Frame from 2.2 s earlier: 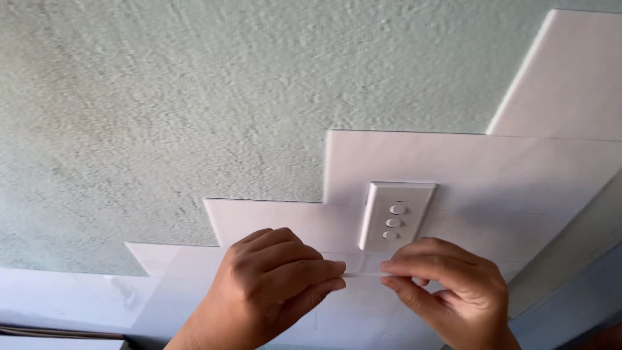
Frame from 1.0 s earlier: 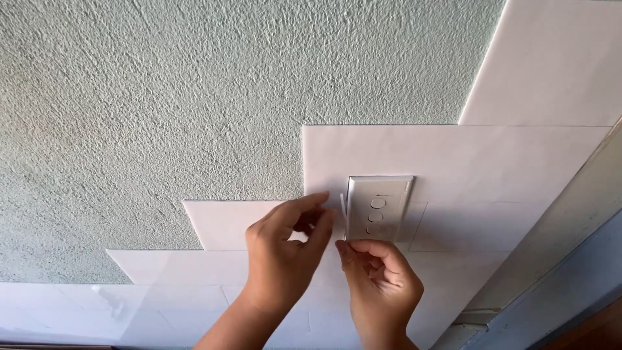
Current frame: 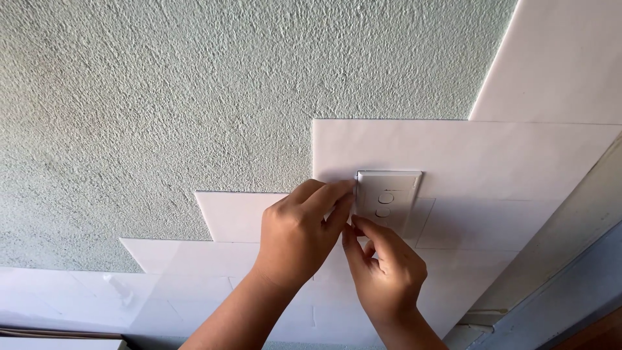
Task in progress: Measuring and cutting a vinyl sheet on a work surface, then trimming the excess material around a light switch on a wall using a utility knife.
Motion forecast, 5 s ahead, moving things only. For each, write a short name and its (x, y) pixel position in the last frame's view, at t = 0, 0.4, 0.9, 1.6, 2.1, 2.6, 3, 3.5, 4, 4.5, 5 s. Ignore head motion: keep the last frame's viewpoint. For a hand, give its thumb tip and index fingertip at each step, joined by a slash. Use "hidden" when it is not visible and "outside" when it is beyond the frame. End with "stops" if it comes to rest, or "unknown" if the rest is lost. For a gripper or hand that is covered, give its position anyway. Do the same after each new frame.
thin white vinyl strip: (354, 199) (355, 199) (354, 199) (356, 199) (357, 197) (358, 195) (360, 195) (362, 227) (423, 246) (419, 254) (425, 218)
left hand: (344, 195)/(348, 188) (346, 193)/(351, 185) (346, 189)/(350, 183) (350, 193)/(354, 184) (343, 190)/(351, 189) (342, 194)/(350, 185) (341, 195)/(355, 180) (342, 218)/(337, 217) (394, 253)/(385, 250) (415, 254)/(406, 247) (418, 263)/(424, 222)
right hand: (350, 225)/(357, 222) (352, 222)/(356, 222) (354, 218)/(357, 217) (433, 212)/(424, 214) (429, 214)/(420, 218) (462, 219)/(449, 215) (456, 219)/(442, 219) (412, 247)/(410, 224) (460, 243)/(460, 235) (422, 262)/(425, 259) (424, 237)/(427, 234)

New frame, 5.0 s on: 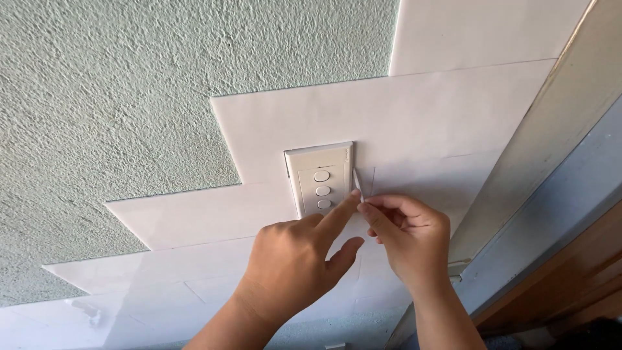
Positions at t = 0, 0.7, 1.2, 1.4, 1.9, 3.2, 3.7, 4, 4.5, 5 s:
thin white vinyl strip: (360, 189) (357, 192) (358, 189) (370, 183) (361, 190) outside (246, 341) outside outside (475, 171)
utility knife: hidden hidden hidden hidden hidden (279, 302) (279, 302) (279, 302) (297, 309) hidden
left hand: (355, 239)/(355, 194) (358, 236)/(357, 183) (338, 217)/(349, 174) (317, 196)/(322, 166) (365, 165)/(285, 108) outside (216, 333)/(212, 339) outside outside (451, 162)/(444, 155)
right hand: (363, 208)/(367, 204) (363, 207)/(361, 204) (366, 208)/(364, 202) (380, 205)/(378, 202) (364, 207)/(369, 202) outside (360, 302)/(346, 291) (335, 348)/(310, 315) (350, 317)/(343, 313) (499, 180)/(509, 168)

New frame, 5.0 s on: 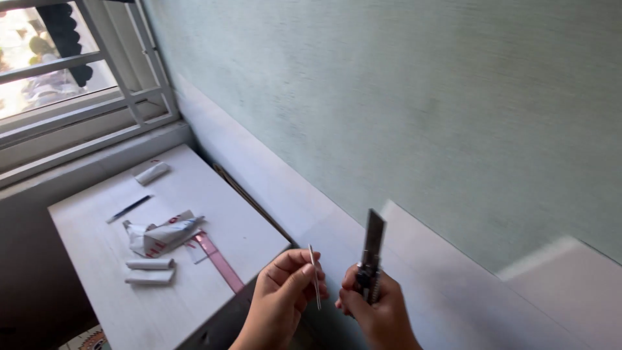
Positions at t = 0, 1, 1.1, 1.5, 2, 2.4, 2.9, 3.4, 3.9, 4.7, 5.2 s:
thin white vinyl strip: (315, 277) outside outside (486, 343) (503, 330) (511, 323) (504, 309) (518, 325) (514, 323) (488, 328) (360, 253)
utility knife: (369, 264) hidden hidden hidden hidden hidden hidden outside outside outside outside
curled sliver of backing paper: hidden hidden hidden hidden hidden hidden hidden hidden hidden (504, 332) (463, 308)
left hand: (311, 266)/(317, 261) outside/(493, 310) outside/(500, 304) outside/(491, 308) outside/(505, 315) outside/(499, 302) (518, 348)/(503, 301) outside/(530, 341) outside/(526, 328) (487, 341)/(490, 309) (360, 263)/(359, 241)
right hand: (342, 292)/(348, 293) outside outside outside outside outside outside outside/(511, 349) outside (513, 340)/(505, 346) (476, 324)/(468, 330)

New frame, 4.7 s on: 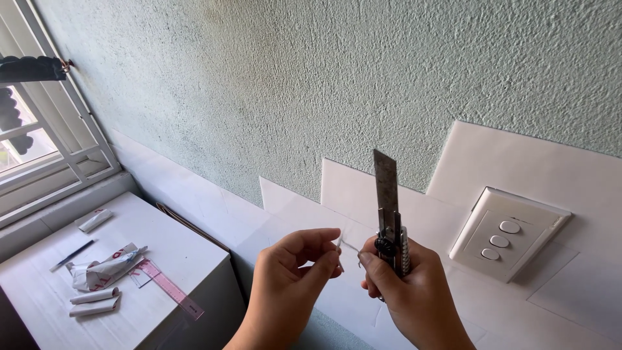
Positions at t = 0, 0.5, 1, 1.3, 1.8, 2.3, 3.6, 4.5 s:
thin white vinyl strip: (338, 247) (271, 234) (199, 249) (153, 263) (119, 288) (174, 226) (205, 216) (246, 245)
utility knife: (390, 235) (361, 229) (257, 222) (203, 243) (198, 269) (225, 233) (250, 250) (277, 261)
curled sliver of backing paper: (354, 250) (326, 241) (236, 230) (191, 256) (178, 292) hidden hidden hidden
left hand: (336, 254)/(340, 235) (270, 241)/(271, 227) (200, 258)/(205, 239) (155, 271)/(159, 256) (117, 288)/(120, 278) (175, 235)/(174, 221) (198, 228)/(201, 216) (239, 259)/(242, 249)
right hand: (365, 256)/(363, 263) (340, 252)/(338, 259) (244, 242)/(246, 251) (194, 258)/(199, 261) (196, 278)/(190, 280) (219, 242)/(216, 245) (237, 257)/(240, 247) (266, 268)/(268, 259)

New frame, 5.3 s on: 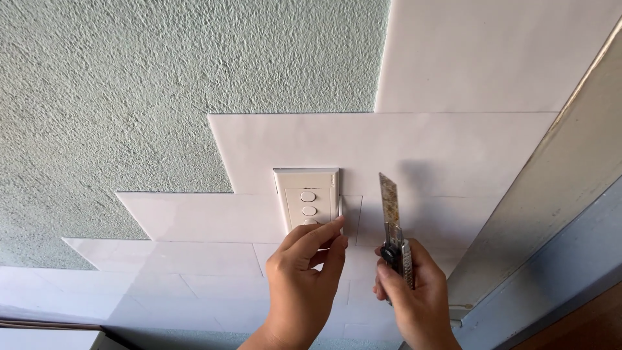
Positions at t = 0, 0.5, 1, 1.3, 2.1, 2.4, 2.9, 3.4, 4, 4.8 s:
utility knife: (395, 245) (373, 187) (366, 183) (361, 183) (388, 230) (403, 260) (399, 264) (393, 265) (386, 260) (390, 236)
right hand: (382, 263)/(377, 260) (350, 207)/(364, 203) (346, 205)/(361, 202) (345, 203)/(358, 200) (385, 249)/(378, 247) (418, 275)/(396, 277) (397, 289)/(391, 275) (391, 288)/(391, 255) (374, 279)/(387, 243) (415, 251)/(383, 236)

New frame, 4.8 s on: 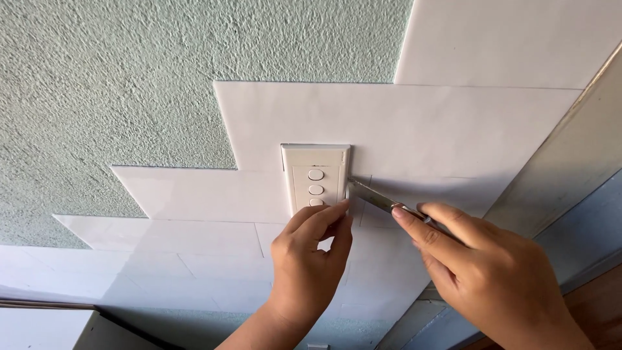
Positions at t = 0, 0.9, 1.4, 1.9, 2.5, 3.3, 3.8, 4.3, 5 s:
utility knife: (408, 214) (400, 222) (407, 218) (405, 215) (401, 216) (399, 222) stops
left hand: (343, 219)/(348, 205) (345, 220)/(349, 206) (343, 220)/(350, 209) (343, 221)/(350, 211) (343, 221)/(349, 211) (343, 226)/(350, 223) (366, 254)/(368, 247) (380, 276)/(378, 262) (376, 287)/(377, 263)
right hand: (433, 229)/(402, 213) (430, 242)/(394, 219) (430, 235)/(405, 219) (424, 231)/(401, 217) (429, 235)/(397, 218) (427, 241)/(395, 224) (414, 242)/(394, 224) (421, 245)/(398, 223) (415, 243)/(396, 224)

